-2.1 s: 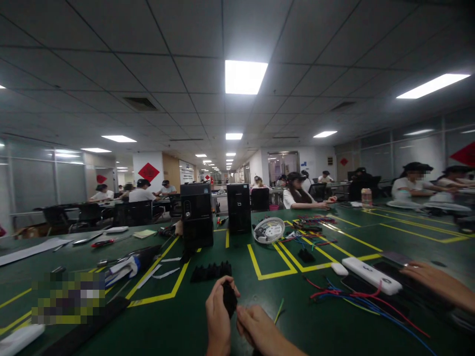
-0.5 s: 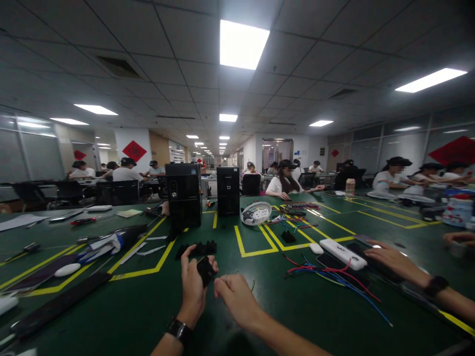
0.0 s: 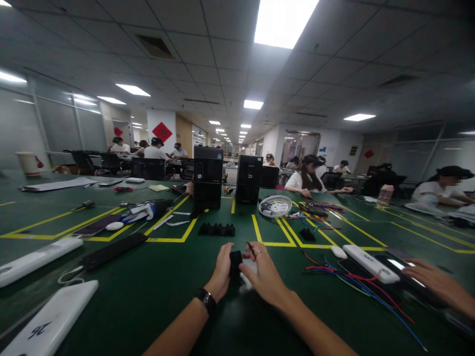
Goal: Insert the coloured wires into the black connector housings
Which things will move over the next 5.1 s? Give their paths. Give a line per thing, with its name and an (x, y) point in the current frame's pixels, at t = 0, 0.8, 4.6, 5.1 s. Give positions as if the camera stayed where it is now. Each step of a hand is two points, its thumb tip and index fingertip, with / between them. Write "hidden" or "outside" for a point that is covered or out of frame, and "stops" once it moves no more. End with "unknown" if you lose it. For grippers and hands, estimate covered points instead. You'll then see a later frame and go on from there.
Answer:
black connector housing: (236, 263) (243, 232) stops
black connector housing: (307, 235) (307, 235) (236, 259) (243, 262)
green wire: (272, 251) (265, 226) (116, 305) (116, 305)
left hand: (231, 243)/(234, 243) (286, 310)/(293, 289) (243, 247)/(234, 240) (244, 249)/(239, 242)
right hand: (243, 265)/(245, 256) (245, 235)/(245, 230) (343, 260)/(332, 256) (348, 271)/(341, 271)

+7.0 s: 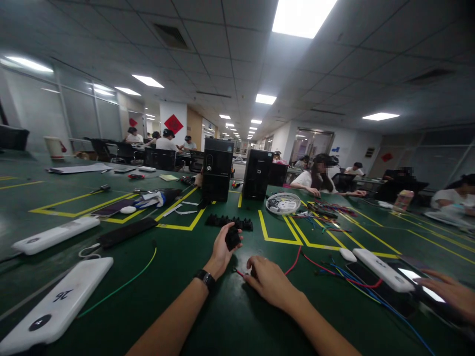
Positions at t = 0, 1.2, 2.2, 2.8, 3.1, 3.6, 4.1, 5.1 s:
black connector housing: (233, 237) (243, 245) (249, 251) (237, 244) (233, 247) stops
red wire: (291, 268) (293, 273) (299, 275) (290, 272) (283, 277) (285, 267) (286, 270) (282, 271)
left hand: (230, 227)/(234, 224) (241, 235)/(251, 233) (248, 238)/(256, 240) (236, 232)/(242, 232) (231, 236)/(234, 229) (231, 232)/(234, 227) (231, 234)/(233, 227) (232, 234)/(230, 226)
right hand: (248, 276)/(247, 270) (248, 252)/(248, 269) (249, 257)/(254, 272) (244, 252)/(242, 263) (239, 254)/(240, 265) (244, 250)/(242, 264) (244, 251)/(241, 266) (243, 253)/(238, 267)

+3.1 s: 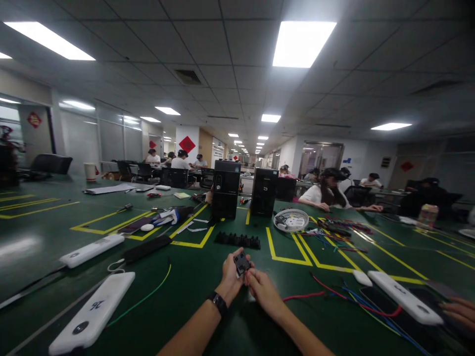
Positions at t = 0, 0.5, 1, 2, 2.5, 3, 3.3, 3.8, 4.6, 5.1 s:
red wire: (291, 298) (292, 287) (294, 290) stops
left hand: (239, 253)/(243, 246) (240, 249)/(243, 244) (240, 251)/(241, 244) (241, 251)/(239, 243) (241, 250)/(238, 242) (240, 246)/(239, 239) stops

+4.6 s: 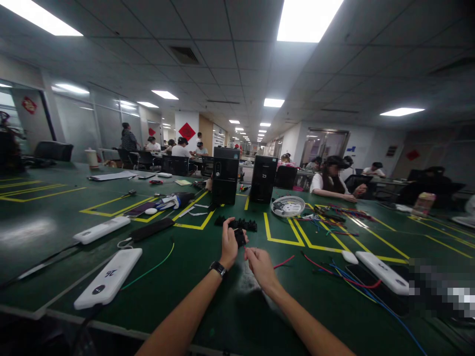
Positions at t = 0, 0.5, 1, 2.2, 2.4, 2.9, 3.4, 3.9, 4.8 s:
black connector housing: (240, 236) (239, 237) (239, 244) (238, 238) (237, 238) (245, 249) (253, 255) (267, 248) (262, 228)
red wire: (278, 265) (281, 266) (283, 268) (281, 261) (278, 262) (282, 255) (284, 246) (309, 259) (288, 233)
left hand: (233, 227)/(234, 220) (233, 228)/(233, 220) (237, 232)/(236, 229) (234, 228)/(233, 223) (231, 229)/(230, 224) (241, 234)/(243, 235) (248, 237)/(251, 240) (249, 243)/(249, 238) (260, 256)/(263, 247)
right hand: (246, 249)/(245, 262) (247, 249)/(245, 262) (245, 253)/(242, 264) (249, 248)/(245, 262) (242, 255)/(240, 269) (247, 258)/(248, 246) (255, 264)/(254, 248) (271, 251)/(270, 245) (265, 229)/(264, 225)

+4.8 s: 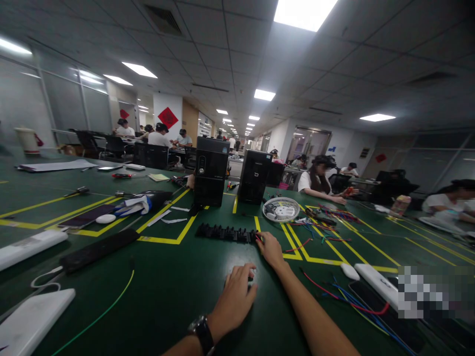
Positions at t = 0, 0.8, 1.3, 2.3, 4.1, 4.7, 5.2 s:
black connector housing: (242, 235) (242, 235) (242, 235) (242, 235) (242, 235) (301, 245) (297, 244)
black connector housing: (254, 237) (252, 238) (252, 237) (261, 236) (261, 236) (304, 243) (309, 245)
black connector housing: (203, 230) (203, 230) (203, 230) (203, 230) hidden (266, 244) (263, 247)
row of black connector housings: (222, 233) (222, 233) (222, 233) (222, 233) (222, 233) (282, 243) (279, 242)
red wire: (289, 251) (290, 251) (290, 250) (142, 296) (96, 276) stops
right hand: (258, 240)/(256, 235) (257, 240)/(256, 235) (259, 238)/(261, 228) (115, 247)/(108, 254) (262, 279)/(261, 280) (310, 270)/(306, 264) (310, 258)/(305, 255)

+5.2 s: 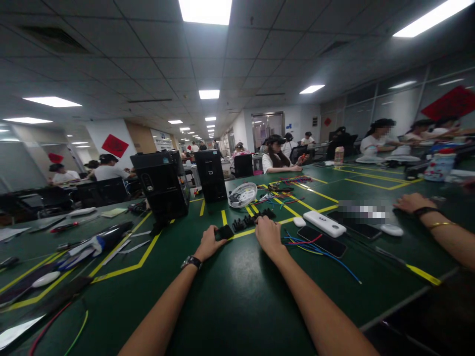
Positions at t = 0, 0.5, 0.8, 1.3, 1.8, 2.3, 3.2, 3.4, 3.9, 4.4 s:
black connector housing: (224, 232) (212, 239) (204, 246) (204, 247) (204, 249) (205, 251) (208, 251) (205, 248) stops
left hand: (226, 240)/(220, 232) (216, 248)/(209, 235) (210, 253)/(209, 244) (213, 247)/(211, 243) (215, 249)/(210, 241) (217, 251)/(215, 238) (217, 251)/(215, 238) (215, 247)/(213, 235) (212, 246)/(210, 234) (213, 243)/(208, 232)
right hand: (259, 225)/(257, 224) (224, 241)/(220, 242) (219, 243)/(221, 242) (214, 247)/(220, 248) (214, 248)/(221, 248) (214, 250)/(222, 250) (215, 248)/(223, 251) (214, 246)/(221, 248) (216, 249)/(220, 260) (216, 246)/(224, 259)

